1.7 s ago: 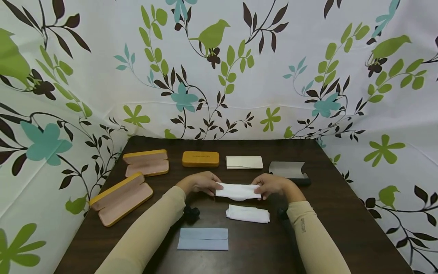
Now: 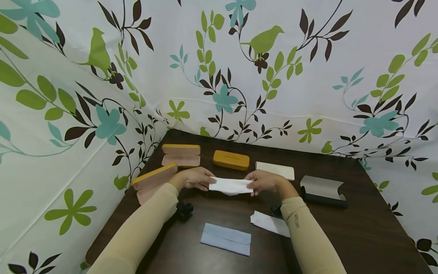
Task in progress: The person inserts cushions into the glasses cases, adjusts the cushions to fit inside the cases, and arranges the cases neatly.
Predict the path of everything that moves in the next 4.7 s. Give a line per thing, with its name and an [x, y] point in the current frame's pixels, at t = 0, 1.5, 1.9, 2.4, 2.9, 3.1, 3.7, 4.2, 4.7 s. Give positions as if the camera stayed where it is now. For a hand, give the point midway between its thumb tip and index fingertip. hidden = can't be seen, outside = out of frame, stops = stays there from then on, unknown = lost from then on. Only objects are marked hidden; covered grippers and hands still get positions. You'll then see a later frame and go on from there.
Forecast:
white folded cloth: [231, 186] [199, 183] [194, 185] [186, 186] [182, 189] [181, 189] [175, 189] [169, 189] [166, 189]
left hand: [215, 183] [181, 183] [176, 186] [168, 188] [161, 193] [161, 194] [156, 193] [149, 196] [143, 196]
right hand: [244, 190] [211, 183] [207, 184] [198, 185] [195, 186] [195, 186] [188, 185] [182, 178] [181, 183]

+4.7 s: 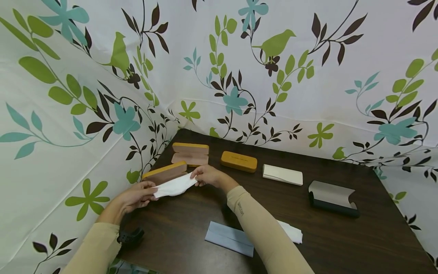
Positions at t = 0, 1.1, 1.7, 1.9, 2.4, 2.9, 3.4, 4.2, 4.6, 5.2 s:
white folded cloth: [175, 186] [169, 179] [170, 182] [169, 182] [168, 183] [168, 185] [169, 185] [169, 186] hidden hidden
yellow glasses case: [166, 174] [166, 174] [166, 174] [165, 178] [166, 179] [165, 179] [167, 180] [170, 185] [176, 186] [178, 186]
left hand: [153, 191] [143, 183] [145, 186] [145, 188] [141, 189] [144, 187] [145, 191] [152, 188] [154, 198] [155, 194]
right hand: [189, 181] [184, 174] [184, 176] [182, 177] [182, 178] [184, 178] [184, 180] [182, 178] [186, 191] [187, 189]

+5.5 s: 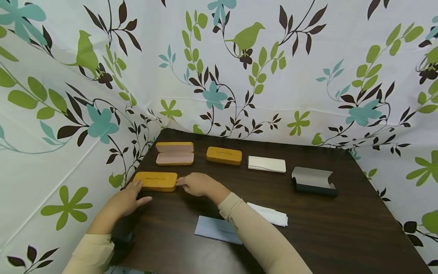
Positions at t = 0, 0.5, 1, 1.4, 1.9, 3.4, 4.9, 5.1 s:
white folded cloth: [270, 215] [270, 215] [270, 215] [270, 215] [270, 215] [260, 203] [298, 174] [303, 172]
left hand: [141, 194] [151, 186] [184, 180] [201, 182] [227, 193] [248, 209] [283, 184] [288, 182]
right hand: [176, 188] [199, 183] [227, 187] [253, 193] [274, 206] [279, 220] [310, 187] [314, 184]

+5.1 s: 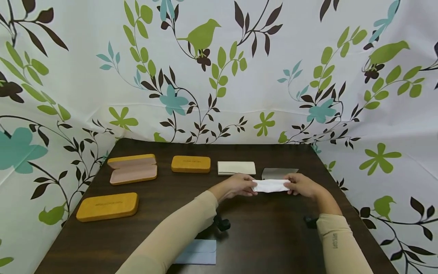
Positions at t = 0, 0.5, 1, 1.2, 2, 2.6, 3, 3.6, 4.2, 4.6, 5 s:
white folded cloth: [271, 186] [278, 180] [281, 181] [280, 182] hidden hidden hidden hidden hidden hidden hidden
light blue folded cloth: [198, 252] [198, 252] [198, 252] [198, 252] [198, 252] [198, 252] [198, 252] [198, 252] [189, 250] [187, 249] [187, 247]
black glasses case: [281, 174] [281, 174] [281, 174] [281, 174] [276, 183] [275, 186] [278, 190] stops
left hand: [258, 187] [263, 179] [260, 177] [259, 178] [268, 184] [259, 201] [225, 199] [176, 233] [166, 248] [162, 250] [163, 245]
right hand: [283, 186] [290, 181] [295, 181] [297, 181] [284, 185] [284, 195] [258, 195] [205, 246] [206, 254] stops

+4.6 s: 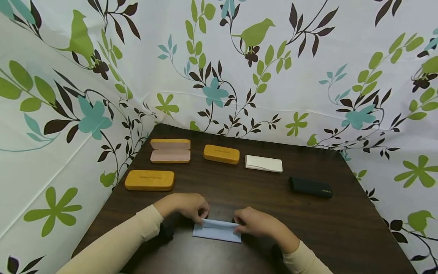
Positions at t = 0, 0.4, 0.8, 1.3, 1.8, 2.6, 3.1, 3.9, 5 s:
light blue folded cloth: [218, 230] [217, 228] [218, 219] [220, 207] [220, 199] [219, 188] [211, 178] [188, 166] [169, 157]
left hand: [198, 225] [200, 221] [204, 214] [206, 205] [206, 197] [205, 183] [196, 174] [171, 160] [150, 154]
right hand: [235, 234] [234, 234] [237, 227] [236, 214] [236, 208] [233, 192] [225, 179] [201, 164] [183, 155]

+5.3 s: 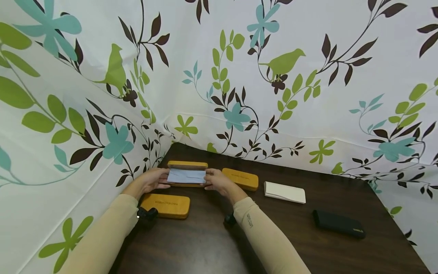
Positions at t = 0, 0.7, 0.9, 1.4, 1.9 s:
left hand: [166, 172] [162, 169] [161, 168] [169, 163] unknown
right hand: [201, 175] [200, 174] [203, 174] [205, 167] [202, 184]

